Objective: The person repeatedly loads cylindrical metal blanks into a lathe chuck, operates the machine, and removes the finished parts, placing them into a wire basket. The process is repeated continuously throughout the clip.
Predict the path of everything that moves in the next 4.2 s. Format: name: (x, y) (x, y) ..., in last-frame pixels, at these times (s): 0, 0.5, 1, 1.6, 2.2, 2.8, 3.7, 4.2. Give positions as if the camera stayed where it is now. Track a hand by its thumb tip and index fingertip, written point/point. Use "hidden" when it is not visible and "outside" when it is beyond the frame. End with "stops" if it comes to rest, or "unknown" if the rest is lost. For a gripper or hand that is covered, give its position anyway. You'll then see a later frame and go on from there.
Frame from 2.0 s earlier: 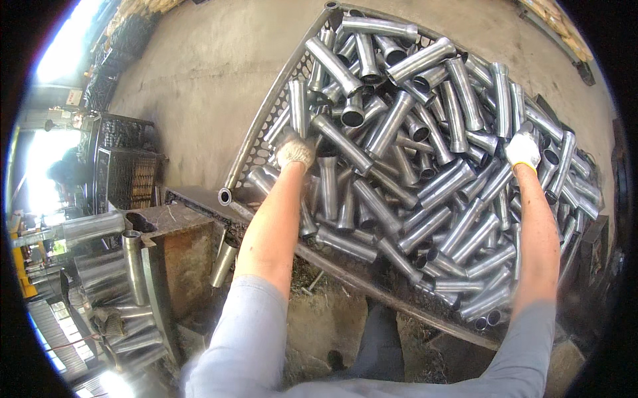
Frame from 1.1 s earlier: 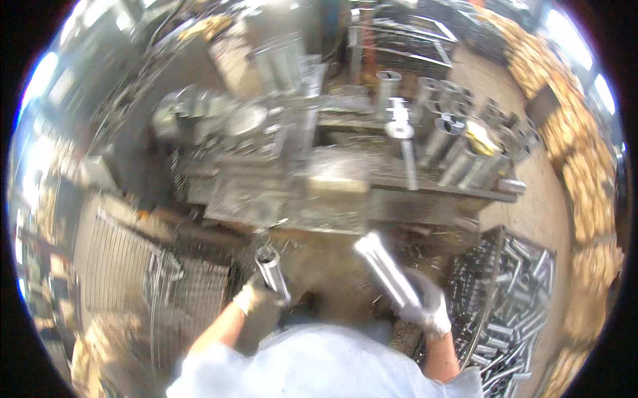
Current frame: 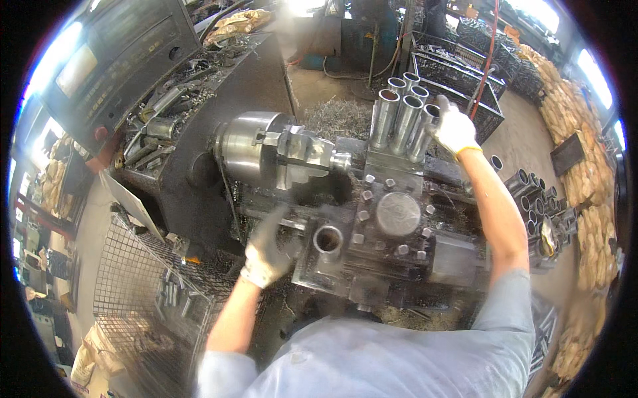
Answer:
flared steel tube: (328, 245) (328, 245) (328, 245) (328, 245) (328, 245) (329, 242) (300, 267) (368, 152)
flared steel tube: (339, 159) (339, 159) (343, 158) (364, 143) (304, 275) (379, 287) stops
left hand: (300, 238)/(286, 200) (273, 156)/(258, 126) (270, 154)/(257, 124) (277, 153)/(261, 124) (309, 264)/(311, 255) (347, 260)/(327, 219) (268, 239)/(304, 235) (299, 214)/(293, 202)
right hand: (423, 122)/(434, 98) (376, 157)/(377, 152) (356, 178)/(359, 165) (396, 166)/(405, 136) (312, 303)/(323, 287) (367, 293)/(379, 283) (283, 284)/(305, 266) (396, 161)/(388, 138)

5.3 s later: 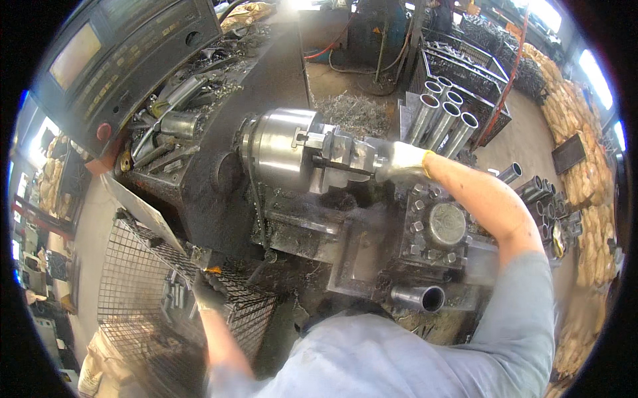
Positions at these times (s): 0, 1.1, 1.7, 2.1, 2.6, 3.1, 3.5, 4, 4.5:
flared steel tube: (418, 298) (418, 298) (422, 304) (486, 165) (407, 171) (452, 156) (480, 298) (433, 335) (312, 395)
left hand: (195, 270)/(205, 276) (228, 243)/(226, 236) (206, 271)/(202, 267) (197, 269)/(210, 274) (199, 269)/(206, 276) (189, 269)/(191, 269) (145, 116)/(129, 91) (271, 311)/(266, 303) outside
right hand: (379, 180)/(373, 161) (477, 301)/(482, 289) (410, 302)/(422, 291) (493, 193)/(501, 172) (429, 188)/(426, 172) (469, 171)/(466, 152) (458, 305)/(476, 277) (416, 343)/(425, 326) (334, 385)/(325, 370)

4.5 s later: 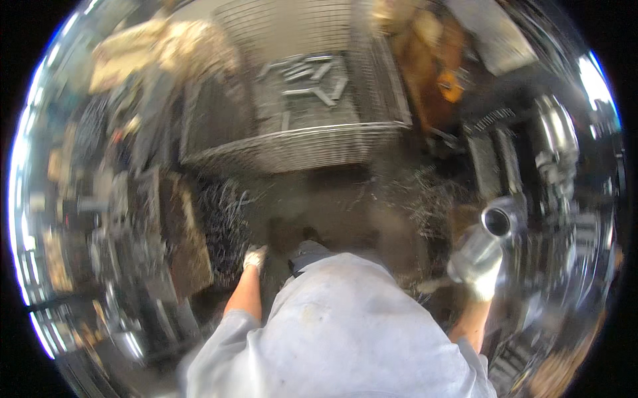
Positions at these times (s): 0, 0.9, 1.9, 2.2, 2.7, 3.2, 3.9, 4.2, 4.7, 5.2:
flared steel tube: (482, 239) (132, 267) (124, 260) stops
flared steel tube: hidden (111, 295) (111, 295) (111, 295) (110, 295) (106, 281) (109, 324) (129, 305) (157, 300) (177, 132)
steel half sleeve: hidden hidden hidden hidden hidden (119, 279) (141, 285) (153, 288) (176, 293) (175, 321)
steel half sleeve: hidden hidden hidden hidden hidden (117, 271) (134, 306) (153, 287) (169, 286) (158, 291)
left hand: (266, 247)/(261, 248) (294, 367)/(296, 374) (121, 328)/(106, 337) (117, 325)/(107, 334) (116, 337)/(108, 342) (115, 338)/(109, 342) (96, 303)/(102, 293) (78, 320)/(86, 316) (163, 297)/(166, 291) (161, 326)/(161, 309)
right hand: (456, 257)/(468, 237) (156, 271)/(144, 257) (113, 280)/(115, 279) (121, 283)/(121, 277) (121, 281)/(120, 279) (113, 262)/(110, 262) (136, 322)/(135, 313) (154, 304)/(149, 288) (176, 302)/(177, 286) (206, 142)/(213, 124)

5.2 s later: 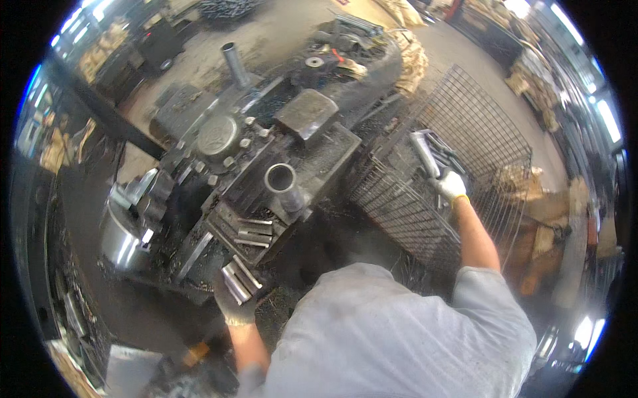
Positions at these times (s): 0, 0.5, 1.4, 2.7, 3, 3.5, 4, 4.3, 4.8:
flared steel tube: (285, 188) (259, 270) (137, 158) (163, 175) (163, 175) (163, 175) hidden hidden hidden
steel half sleeve: (241, 279) (258, 283) (146, 167) hidden hidden hidden hidden hidden hidden
left hand: (212, 267)/(233, 252) (229, 263)/(253, 249) (209, 216)/(202, 210) (194, 365)/(189, 372) (85, 273)/(63, 272) (84, 250)/(68, 254) (469, 330)/(460, 330) (512, 268)/(505, 261) (513, 259)/(511, 248)
right hand: (423, 182)/(432, 173) (278, 256)/(253, 240) (170, 141)/(146, 131) (192, 169)/(168, 156) (246, 256)/(229, 248) (271, 249)/(257, 248) (300, 347)/(294, 351) (364, 376)/(360, 378) outside

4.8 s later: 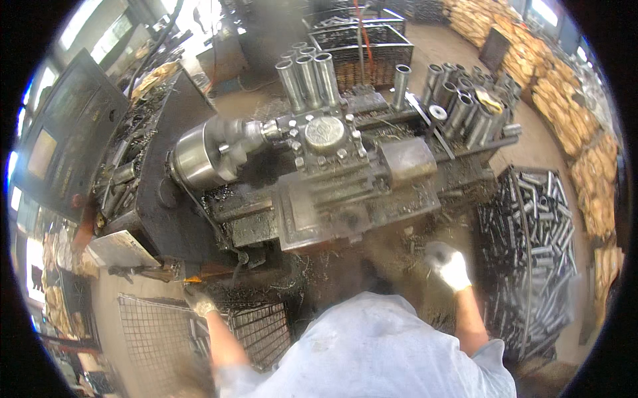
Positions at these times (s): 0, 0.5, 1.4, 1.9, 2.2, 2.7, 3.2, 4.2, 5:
flared steel tube: (267, 129) (267, 129) (267, 129) (269, 133) (302, 104) (264, 118) (301, 224) (348, 202) (348, 202)
flared steel tube: (327, 80) (327, 80) (327, 80) (327, 80) (327, 80) (327, 80) (327, 80) (328, 79) (245, 232)
steel half sleeve: hidden hidden hidden hidden hidden hidden (297, 243) (267, 229) (237, 239)
steel half sleeve: hidden hidden hidden hidden hidden hidden (238, 183) (238, 183) (305, 217)
left hand: (187, 286)/(184, 288) (271, 299)/(271, 305) (242, 254)/(236, 249) (213, 149)/(195, 137) (210, 150)/(194, 138) (243, 165)/(220, 141) (286, 224)/(294, 220) (241, 217)/(265, 207) (212, 218)/(242, 211)
right hand: (429, 257)/(429, 246) (398, 134)/(391, 121) (308, 121)/(309, 118) (284, 146)/(289, 142) (329, 113)/(323, 99) (304, 173)/(294, 130) (317, 260)/(327, 258) (325, 70)/(330, 59) (299, 232)/(303, 210)

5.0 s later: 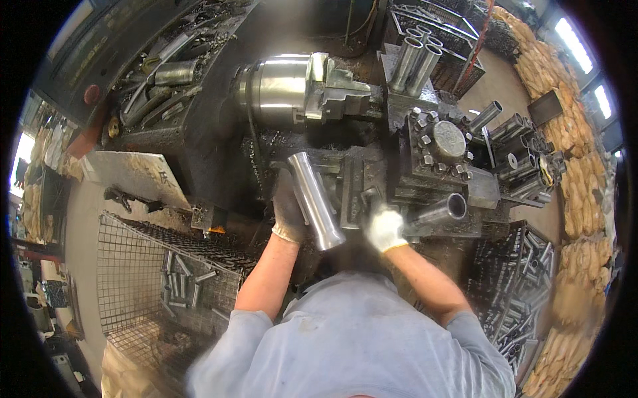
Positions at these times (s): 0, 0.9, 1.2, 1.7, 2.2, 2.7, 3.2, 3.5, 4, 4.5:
flared steel tube: (439, 211) (439, 211) (439, 211) (439, 211) (439, 211) (439, 211) (439, 211) (436, 211) (285, 394) outside
flared steel tube: (315, 200) (418, 78) (387, 102) (380, 110) (375, 100) (375, 100) (375, 100) (375, 100) hidden hidden
steel half sleeve: (302, 204) (417, 87) (378, 107) hidden hidden hidden hidden hidden hidden hidden
steel half sleeve: (373, 202) (423, 70) (380, 96) hidden hidden hidden hidden hidden hidden hidden
left hand: (277, 170)/(318, 175) (328, 131)/(311, 127) (312, 217)/(308, 211) (196, 248)/(212, 247) (198, 241)/(205, 234) (141, 67)/(115, 56) (320, 259)/(316, 252) (307, 322)/(300, 321) (337, 391)/(336, 391) (413, 391)/(420, 388)
right hand: (359, 214)/(370, 193) (439, 111)/(432, 68) (398, 118)/(397, 104) (396, 128)/(400, 119) (409, 95)/(408, 70) (493, 200)/(498, 187) (458, 241)/(462, 222) (417, 222)/(422, 201) (287, 387)/(266, 384) outside

